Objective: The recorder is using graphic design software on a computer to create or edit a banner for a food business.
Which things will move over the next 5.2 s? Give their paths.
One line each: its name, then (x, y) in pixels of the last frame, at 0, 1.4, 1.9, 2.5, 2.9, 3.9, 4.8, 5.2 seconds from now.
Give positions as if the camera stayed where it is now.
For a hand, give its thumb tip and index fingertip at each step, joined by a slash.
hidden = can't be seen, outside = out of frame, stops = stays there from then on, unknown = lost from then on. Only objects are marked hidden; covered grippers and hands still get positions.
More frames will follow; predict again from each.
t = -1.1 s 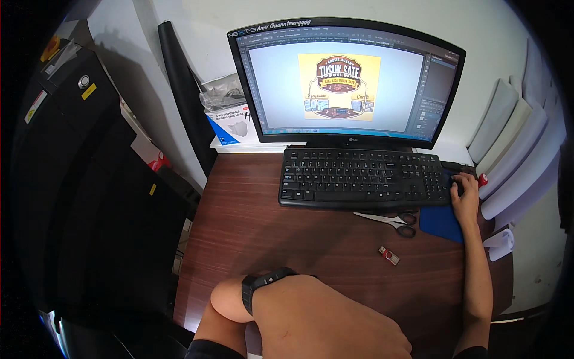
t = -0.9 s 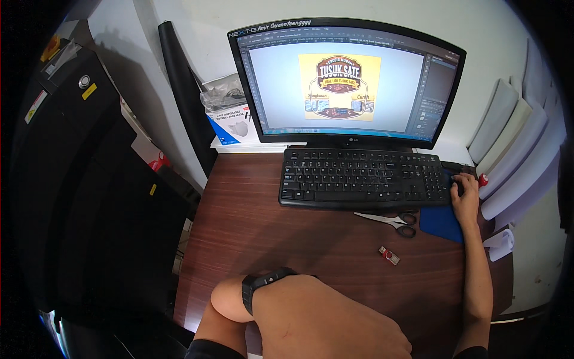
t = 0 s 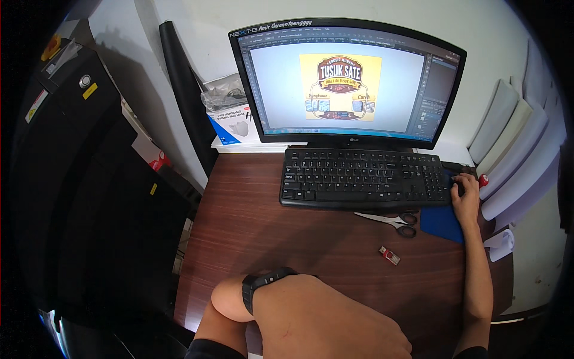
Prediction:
left hand: outside (301, 219)/(288, 189) (298, 213)/(282, 187) (296, 213)/(286, 182) (296, 212)/(287, 183) unknown

